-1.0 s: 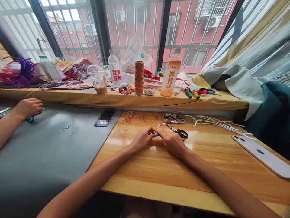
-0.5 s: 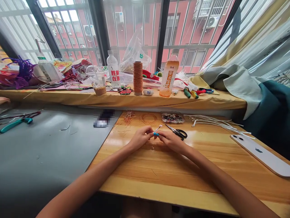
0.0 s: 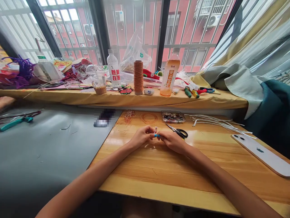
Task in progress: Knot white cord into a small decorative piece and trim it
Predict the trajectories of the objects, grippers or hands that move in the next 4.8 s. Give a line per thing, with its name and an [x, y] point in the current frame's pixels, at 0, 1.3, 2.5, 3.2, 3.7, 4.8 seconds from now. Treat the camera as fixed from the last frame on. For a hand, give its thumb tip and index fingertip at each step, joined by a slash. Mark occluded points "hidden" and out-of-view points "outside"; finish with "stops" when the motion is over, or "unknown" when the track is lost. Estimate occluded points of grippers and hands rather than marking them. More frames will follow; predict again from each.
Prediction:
right hand: [160, 137]/[158, 141] [160, 135]/[158, 135] [158, 135]/[157, 138] [161, 134]/[158, 135] [161, 134]/[159, 135] [160, 133]/[163, 140]

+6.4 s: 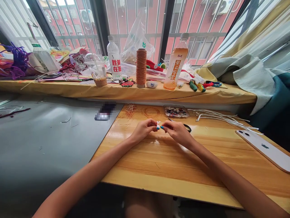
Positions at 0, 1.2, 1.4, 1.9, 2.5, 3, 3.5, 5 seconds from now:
short white cord piece: [158, 125] [157, 126] [157, 126] [156, 129] [156, 132] [156, 135] [159, 134] [157, 124]
left hand: [158, 128]/[158, 126] [158, 127]/[158, 128] [159, 127]/[158, 129] [157, 126]/[156, 127] [158, 128]/[157, 130] [158, 124]/[159, 122] [157, 129]/[157, 129] [155, 123]/[157, 124]
right hand: [163, 127]/[161, 130] [163, 131]/[161, 133] [163, 132]/[160, 133] [161, 132]/[156, 132] [162, 132]/[160, 136] [159, 130]/[163, 136] [159, 128]/[161, 135] [161, 126]/[160, 128]

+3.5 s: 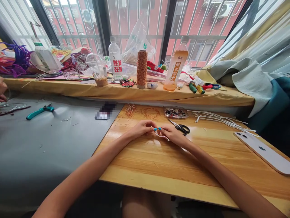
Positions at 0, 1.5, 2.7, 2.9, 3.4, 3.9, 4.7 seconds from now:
short white cord piece: [159, 134] [157, 125] [161, 120] [157, 121] [149, 120] stops
left hand: [156, 129]/[157, 129] [154, 123]/[156, 124] [150, 114]/[152, 126] [159, 125]/[159, 131] [155, 123]/[152, 126] [155, 122]/[152, 126] [154, 121]/[151, 124]
right hand: [159, 129]/[160, 135] [160, 126]/[160, 128] [163, 124]/[163, 127] [160, 129]/[158, 129] [160, 131]/[157, 129] [160, 131]/[155, 124] [163, 131]/[155, 125]

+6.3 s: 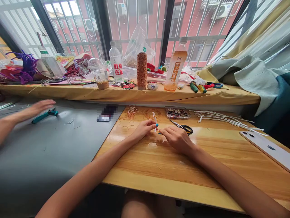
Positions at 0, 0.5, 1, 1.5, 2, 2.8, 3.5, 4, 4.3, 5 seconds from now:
short white cord piece: [155, 122] [154, 120] [154, 122] [155, 122] [156, 129] [155, 122] stops
left hand: [159, 125]/[158, 127] [159, 125]/[160, 127] [159, 127]/[158, 129] [163, 132]/[162, 132] [161, 133]/[164, 133] [159, 131]/[161, 128] [158, 129]/[159, 132] stops
right hand: [163, 133]/[159, 132] [168, 129]/[164, 131] [164, 134]/[160, 136] [162, 132]/[165, 137] [163, 134]/[165, 137] [166, 132]/[162, 131] [165, 132]/[163, 133] [164, 129]/[161, 133] [162, 129]/[161, 136] [165, 133]/[161, 132]

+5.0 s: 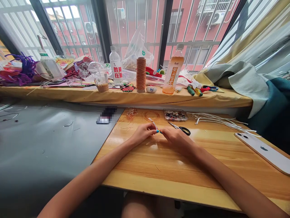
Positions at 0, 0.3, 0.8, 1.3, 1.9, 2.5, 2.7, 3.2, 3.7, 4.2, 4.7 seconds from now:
short white cord piece: [154, 125] [154, 125] [154, 124] [156, 127] [157, 127] [156, 125] [156, 126] [153, 130] stops
left hand: [158, 131]/[158, 132] [157, 130]/[156, 133] [159, 130]/[158, 130] [160, 132]/[159, 134] [160, 133]/[159, 135] [158, 130]/[157, 131] [159, 129]/[156, 132] [155, 125]/[155, 127] stops

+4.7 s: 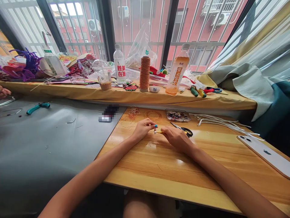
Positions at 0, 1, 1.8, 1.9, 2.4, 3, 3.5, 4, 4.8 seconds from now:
short white cord piece: [155, 131] [153, 129] [153, 129] [154, 129] [154, 131] [155, 133] [151, 131] [157, 139] [157, 137]
yellow-handled tweezers: [171, 133] [169, 133] [169, 133] hidden hidden hidden hidden [181, 127] [182, 129]
left hand: [157, 126]/[158, 127] [155, 125]/[157, 126] [156, 126]/[157, 127] [156, 125]/[158, 126] [156, 129]/[158, 131] [156, 131]/[158, 132] [154, 131]/[158, 130] [160, 135]/[159, 136] [156, 136]/[160, 138]
right hand: [163, 134]/[160, 131] [159, 132]/[158, 130] [159, 133]/[159, 133] [159, 133]/[159, 133] [161, 133]/[158, 131] [161, 134]/[158, 132] [163, 130]/[162, 133] [176, 120]/[169, 115] [171, 122]/[166, 125]

